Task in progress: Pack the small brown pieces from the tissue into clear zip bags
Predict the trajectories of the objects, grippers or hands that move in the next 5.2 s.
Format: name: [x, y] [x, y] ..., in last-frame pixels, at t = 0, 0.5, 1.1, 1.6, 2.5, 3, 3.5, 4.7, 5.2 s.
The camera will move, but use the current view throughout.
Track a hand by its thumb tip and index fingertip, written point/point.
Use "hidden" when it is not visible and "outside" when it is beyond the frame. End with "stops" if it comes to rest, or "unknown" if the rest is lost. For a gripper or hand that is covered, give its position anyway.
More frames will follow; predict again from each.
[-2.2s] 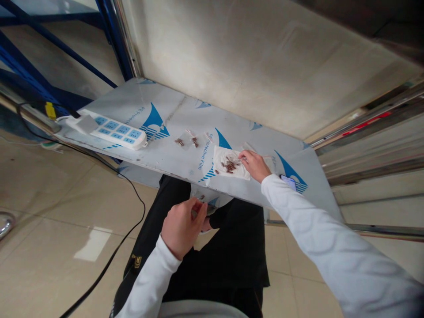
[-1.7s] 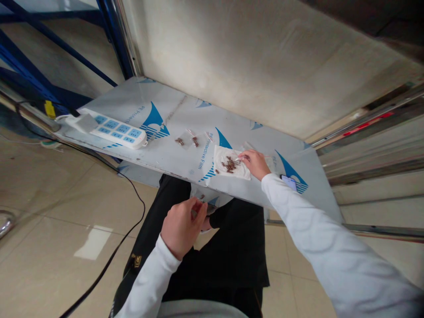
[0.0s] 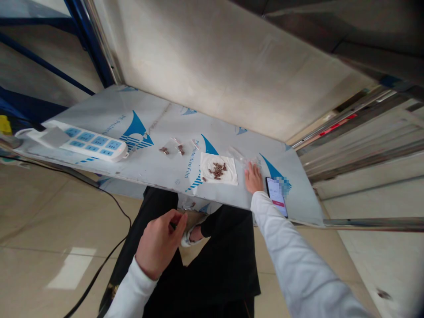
small clear zip bag: [180, 147] [180, 147] [190, 154] [207, 203] [223, 217] [229, 216] [220, 207] [243, 155] [245, 160]
left hand: [187, 216]/[184, 226] [182, 217]/[182, 228] [171, 201]/[173, 200] [208, 207]/[203, 211] [220, 216]/[215, 218] [225, 207]/[227, 206] [215, 195]/[216, 193] [187, 196]/[189, 200] [186, 196]/[189, 202]
right hand: [246, 170]/[248, 163] [208, 151]/[208, 144] [189, 156]/[189, 156] [211, 217]/[208, 218] [230, 217]/[229, 221] [213, 238]/[222, 197] [210, 213]/[213, 193] [239, 162]/[244, 151] [248, 141]/[258, 132]

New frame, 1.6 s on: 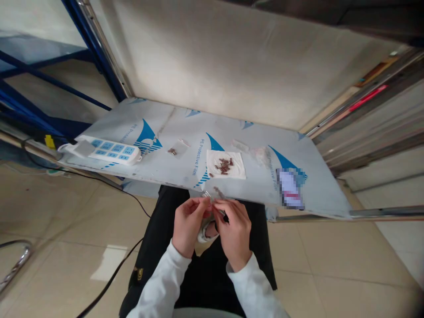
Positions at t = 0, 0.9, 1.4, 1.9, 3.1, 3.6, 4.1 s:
small clear zip bag: [212, 195] [229, 208] [232, 206] [223, 197] [249, 148] [252, 153] hidden
left hand: [212, 198]/[209, 202] [225, 206]/[221, 209] [228, 197]/[231, 196] [217, 187]/[219, 185] [193, 189]/[196, 193] [192, 189]/[195, 195] [176, 191]/[182, 196]
right hand: [216, 208]/[213, 208] [236, 208]/[235, 212] [219, 227]/[225, 188] [216, 204]/[218, 185] [246, 155]/[250, 144] [252, 133]/[262, 123] [178, 148]/[180, 146]

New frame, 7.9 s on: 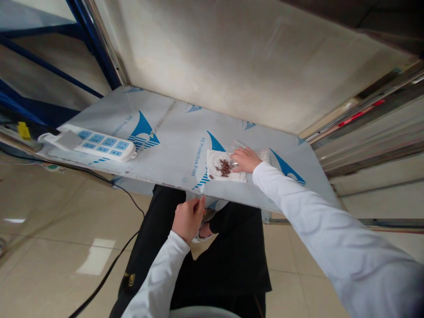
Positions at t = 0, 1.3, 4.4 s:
small clear zip bag: [233, 163] [224, 160] hidden
left hand: [205, 199]/[202, 216] [202, 205]/[201, 218] [188, 203]/[187, 217]
right hand: [234, 170]/[232, 161] [228, 160]/[228, 163] unknown

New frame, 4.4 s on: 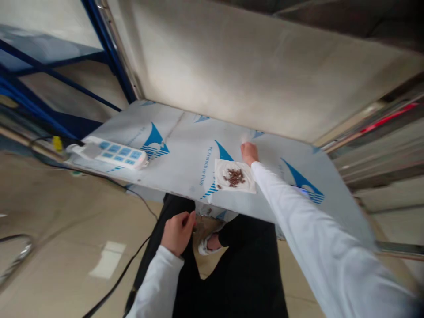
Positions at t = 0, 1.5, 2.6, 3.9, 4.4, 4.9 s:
small clear zip bag: hidden hidden [227, 224] [223, 224] [213, 219] [206, 211]
left hand: [194, 214]/[193, 229] [182, 154]/[181, 152] [217, 219]/[210, 214] [223, 241]/[221, 230] [222, 219]/[219, 211] [215, 213]/[210, 201]

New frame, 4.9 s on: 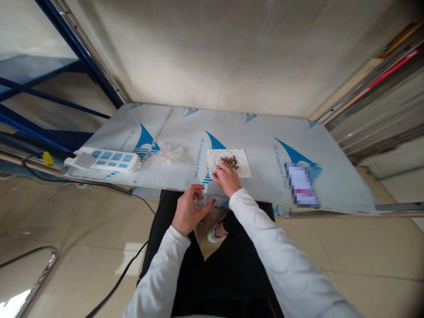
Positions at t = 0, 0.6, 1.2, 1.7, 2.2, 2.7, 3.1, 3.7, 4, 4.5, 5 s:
small clear zip bag: [201, 200] [212, 197] [209, 196] [216, 185] [217, 192] [214, 192] [216, 192] [220, 193] [223, 191] [224, 205] [225, 213]
left hand: [209, 201]/[203, 190] [216, 201]/[219, 189] [220, 197]/[213, 186] [227, 187]/[219, 176] [227, 190]/[222, 181] [227, 189]/[221, 178] [229, 190]/[218, 173] [218, 191]/[224, 194] [215, 190]/[224, 190] [217, 179]/[217, 182] [218, 190]/[219, 190]
right hand: [214, 173]/[214, 176] [209, 200]/[209, 206] [232, 165]/[227, 163] [227, 167]/[222, 165] [225, 189]/[216, 195] [215, 187]/[212, 193] [213, 189]/[208, 191] [237, 176]/[233, 166] [240, 176]/[236, 172] [237, 181]/[232, 179] [239, 195]/[235, 188]

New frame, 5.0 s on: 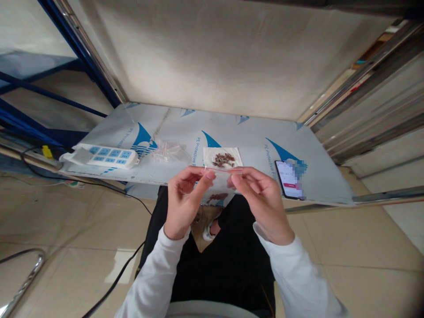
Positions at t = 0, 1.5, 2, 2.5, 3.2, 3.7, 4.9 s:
small clear zip bag: [219, 186] [247, 170] [252, 157] stops
small clear zip bag: hidden hidden hidden [200, 173] [217, 195] [218, 199] [211, 192]
left hand: [214, 175]/[214, 176] [203, 163]/[205, 166] [175, 151]/[174, 148] [208, 170]/[206, 168] [223, 204]/[224, 177] [224, 209]/[227, 183] [220, 195]/[215, 183]
right hand: [232, 178]/[229, 175] [254, 158]/[252, 158] [255, 151]/[260, 144] [210, 173]/[208, 171] [220, 194]/[219, 194] [229, 197]/[225, 193] [235, 164]/[234, 162]

